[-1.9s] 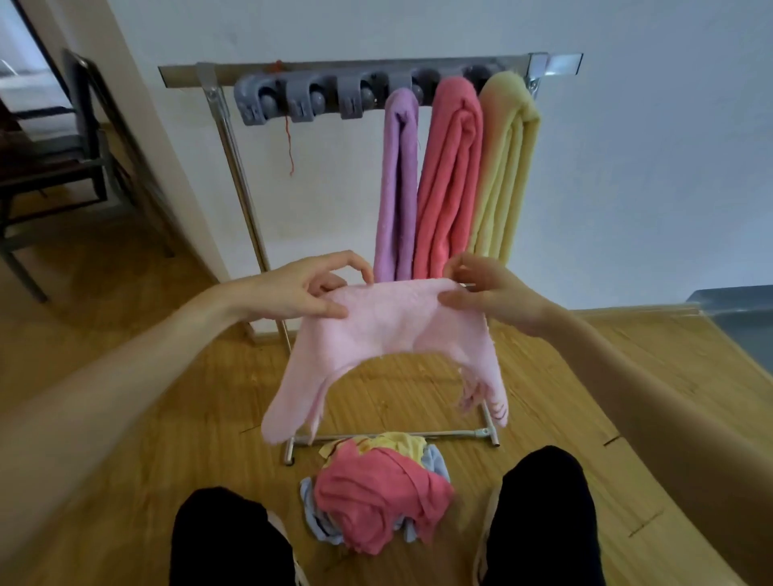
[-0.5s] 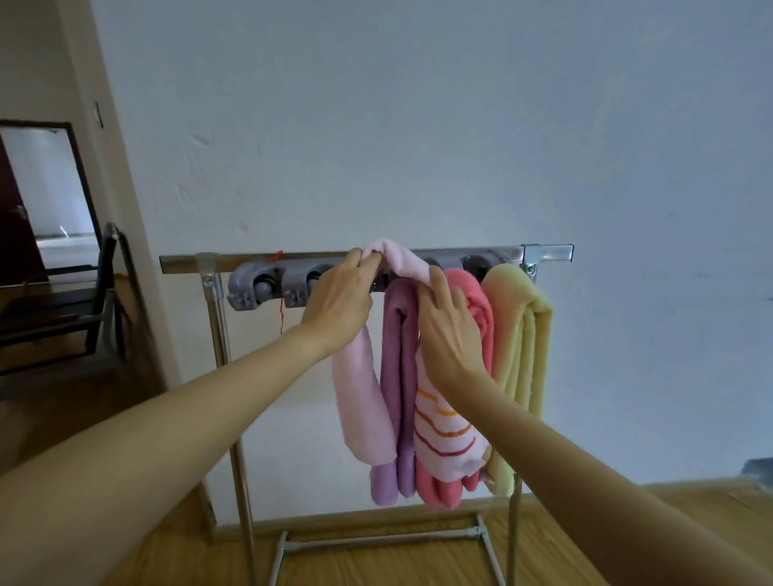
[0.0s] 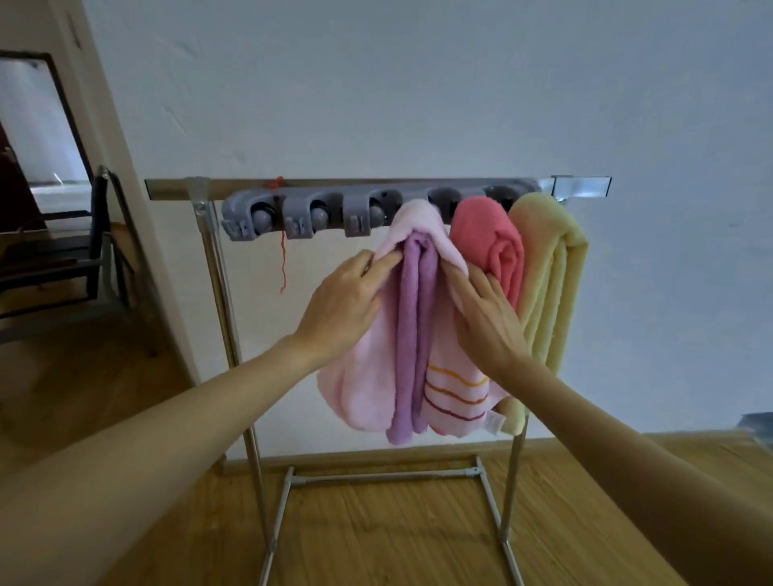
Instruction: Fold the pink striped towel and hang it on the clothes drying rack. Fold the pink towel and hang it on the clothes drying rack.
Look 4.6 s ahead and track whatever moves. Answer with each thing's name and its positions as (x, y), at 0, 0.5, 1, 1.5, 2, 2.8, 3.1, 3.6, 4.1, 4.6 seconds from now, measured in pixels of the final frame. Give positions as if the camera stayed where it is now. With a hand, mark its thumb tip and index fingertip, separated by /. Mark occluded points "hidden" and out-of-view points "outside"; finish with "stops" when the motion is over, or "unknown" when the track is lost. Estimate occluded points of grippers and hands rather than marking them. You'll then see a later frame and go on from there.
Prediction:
light pink striped towel: (418, 217) (411, 290) (430, 301) (398, 351) (364, 338) (466, 489) stops
left hand: (376, 290)/(399, 248) (372, 363)/(359, 365) (421, 379)/(406, 355) (362, 358)/(346, 352) (343, 356)/(333, 348) (344, 577)/(346, 542) outside outside outside outside
right hand: (463, 301)/(445, 257) (450, 350)/(465, 327) (470, 352)/(472, 345) (458, 363)/(461, 360) (420, 373)/(422, 343) outside/(419, 571) outside outside outside outside

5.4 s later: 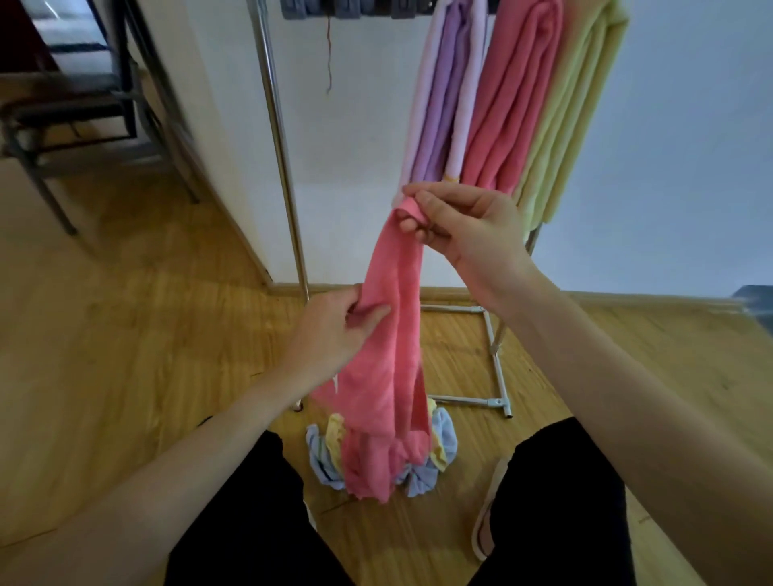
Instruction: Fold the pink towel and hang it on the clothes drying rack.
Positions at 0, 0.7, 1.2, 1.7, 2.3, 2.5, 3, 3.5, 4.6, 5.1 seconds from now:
pink towel: (389, 350) (400, 376) (378, 378) (393, 388) (409, 361) (419, 317) (452, 257) (463, 315) (458, 340) (450, 328)
left hand: (394, 303)/(371, 321) (335, 254)/(348, 278) (330, 249)/(343, 270) (345, 255)/(358, 272) (332, 259)/(336, 265) (349, 187)/(347, 197) (381, 126)/(390, 129) (386, 243)/(440, 242) (438, 247)/(426, 256) (451, 218)/(425, 227)
right hand: (419, 201)/(406, 191) (455, 296)/(453, 281) (422, 341)/(411, 333) (369, 371)/(386, 366) (448, 274)/(453, 274) (470, 211)/(482, 210) (523, 150)/(528, 141) (483, 179)/(475, 178) (464, 223)/(467, 222) (459, 213)/(447, 204)

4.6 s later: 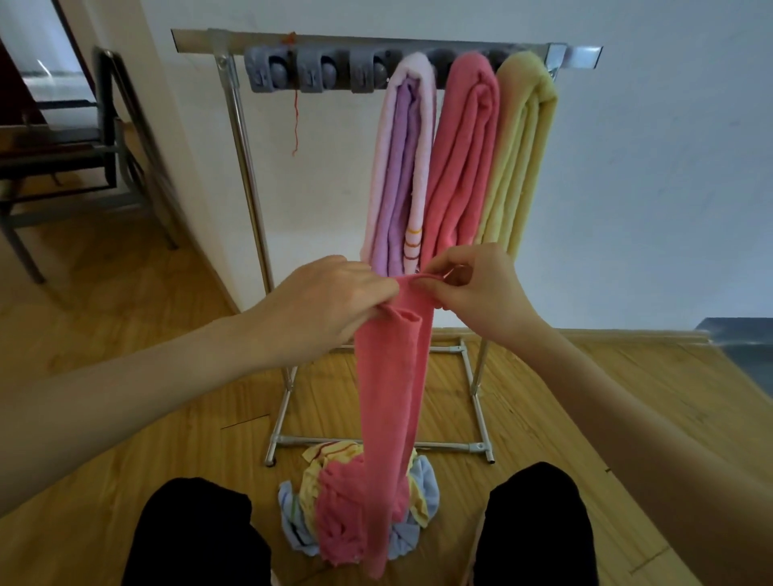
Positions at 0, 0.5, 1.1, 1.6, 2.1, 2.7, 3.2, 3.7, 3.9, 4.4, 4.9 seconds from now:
pink towel: (389, 411) (387, 396) (380, 364) (377, 371) (362, 389) (365, 383) (361, 340) (347, 219) (346, 140) (357, 36) (376, 15)
left hand: (388, 305)/(379, 313) (400, 277)/(379, 283) (401, 223)/(385, 225) (362, 375)/(361, 352) (363, 391)/(359, 392) (390, 369)/(393, 372) (334, 329)/(349, 311) (302, 221)/(327, 209) (312, 149)/(330, 128) (316, 45)/(339, 24) (332, 17)/outside
right hand: (417, 279)/(419, 277) (409, 271)/(398, 262) (420, 238)/(430, 193) (391, 247)/(400, 214) (471, 295)/(481, 275) (406, 365)/(383, 352) (400, 333)/(402, 326) (387, 205)/(366, 211) (378, 150)/(363, 140) (356, 91)/(372, 54) (373, 114)/(382, 53)

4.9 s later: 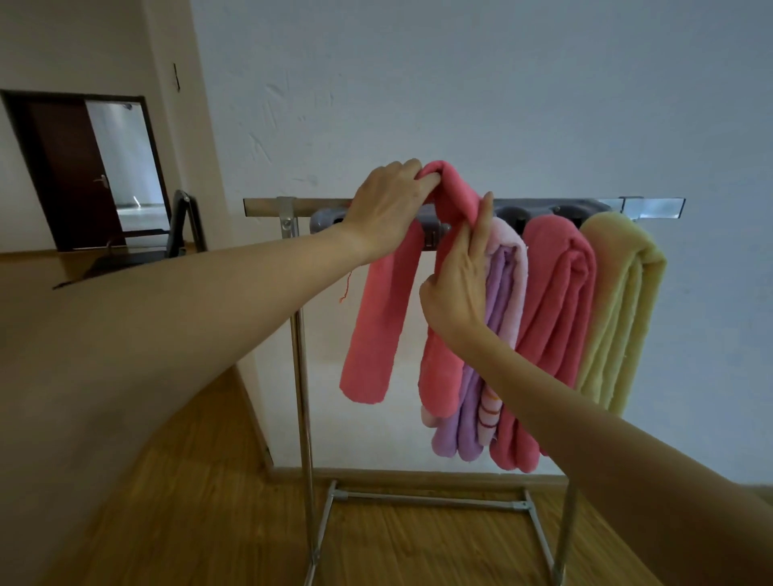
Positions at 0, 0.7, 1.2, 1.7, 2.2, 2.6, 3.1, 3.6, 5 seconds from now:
pink towel: (444, 184) (426, 253) (418, 272) (407, 323) (438, 254) stops
left hand: (405, 193)/(433, 175) (402, 286)/(426, 248) (399, 344)/(386, 342) (397, 358)/(389, 359) (356, 513)/(368, 507) outside outside outside outside
right hand: (447, 280)/(457, 222) (451, 310)/(446, 267) (445, 349)/(449, 320) (431, 379)/(436, 382) (436, 510)/(436, 476) outside outside outside (526, 492)/(514, 468)

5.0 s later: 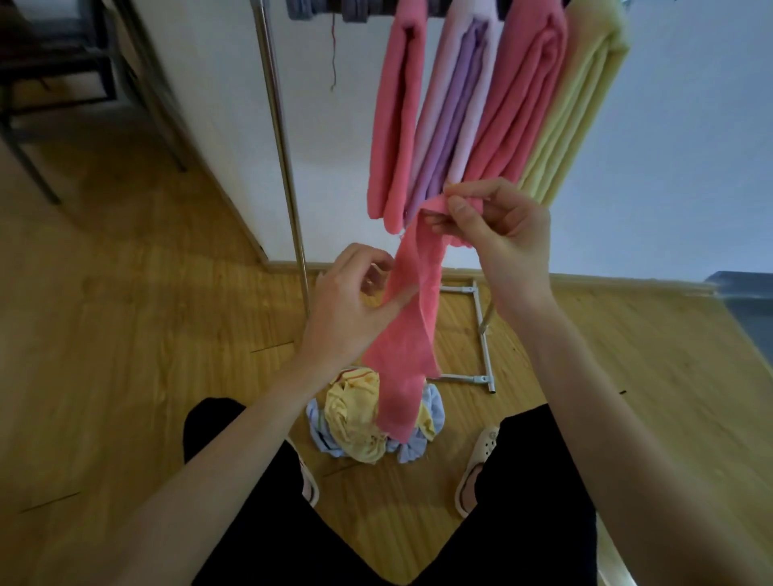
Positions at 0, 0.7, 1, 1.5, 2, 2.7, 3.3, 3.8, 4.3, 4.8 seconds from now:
pink towel: (408, 320) (408, 332) (393, 340) (367, 343) (386, 373) (397, 366) (396, 395) (409, 389) (432, 361) (444, 381)
left hand: (416, 285)/(395, 269) (349, 258)/(357, 260) (346, 260)/(354, 255) (342, 262)/(341, 257) (347, 257)/(344, 254) (365, 260)/(363, 256) (320, 278)/(321, 274) (328, 272)/(331, 267) (356, 271)/(347, 274) (381, 328)/(428, 340)
right hand: (451, 203)/(447, 192) (475, 239)/(472, 229) (453, 316)/(452, 306) (424, 358)/(415, 348) (394, 373)/(384, 368) (351, 353)/(386, 349) (447, 318)/(444, 324) (456, 321)/(471, 319) (495, 274)/(495, 259) (473, 267)/(473, 270)

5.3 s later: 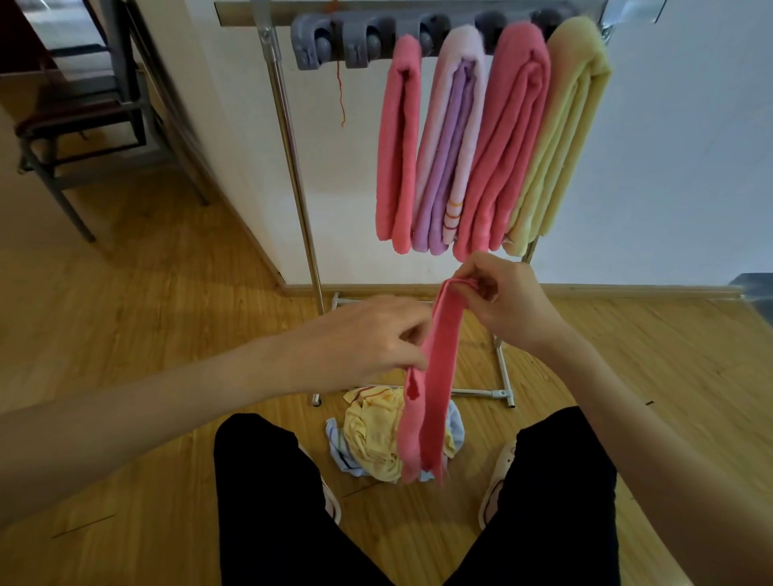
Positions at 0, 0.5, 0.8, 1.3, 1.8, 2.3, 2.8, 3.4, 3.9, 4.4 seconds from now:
pink towel: (430, 384) (408, 390) (403, 385) (413, 357) (417, 353) (437, 354) (399, 354) (393, 357) (401, 291) (404, 71)
left hand: (413, 363)/(421, 360) (424, 292)/(420, 297) (428, 301)/(414, 304) (444, 271)/(427, 273) (396, 354)/(384, 299) (420, 377)/(421, 373) (427, 333)/(427, 333) (401, 331)/(398, 337) (353, 262)/(364, 275) (344, 88)/(377, 53)
right hand: (453, 284)/(453, 284) (438, 285)/(439, 287) (435, 292)/(426, 289) (442, 289)/(435, 264) (444, 254)/(434, 243) (519, 255)/(514, 243) (497, 369)/(492, 350) (423, 336)/(431, 343) (477, 287)/(445, 284) (459, 97)/(432, 76)

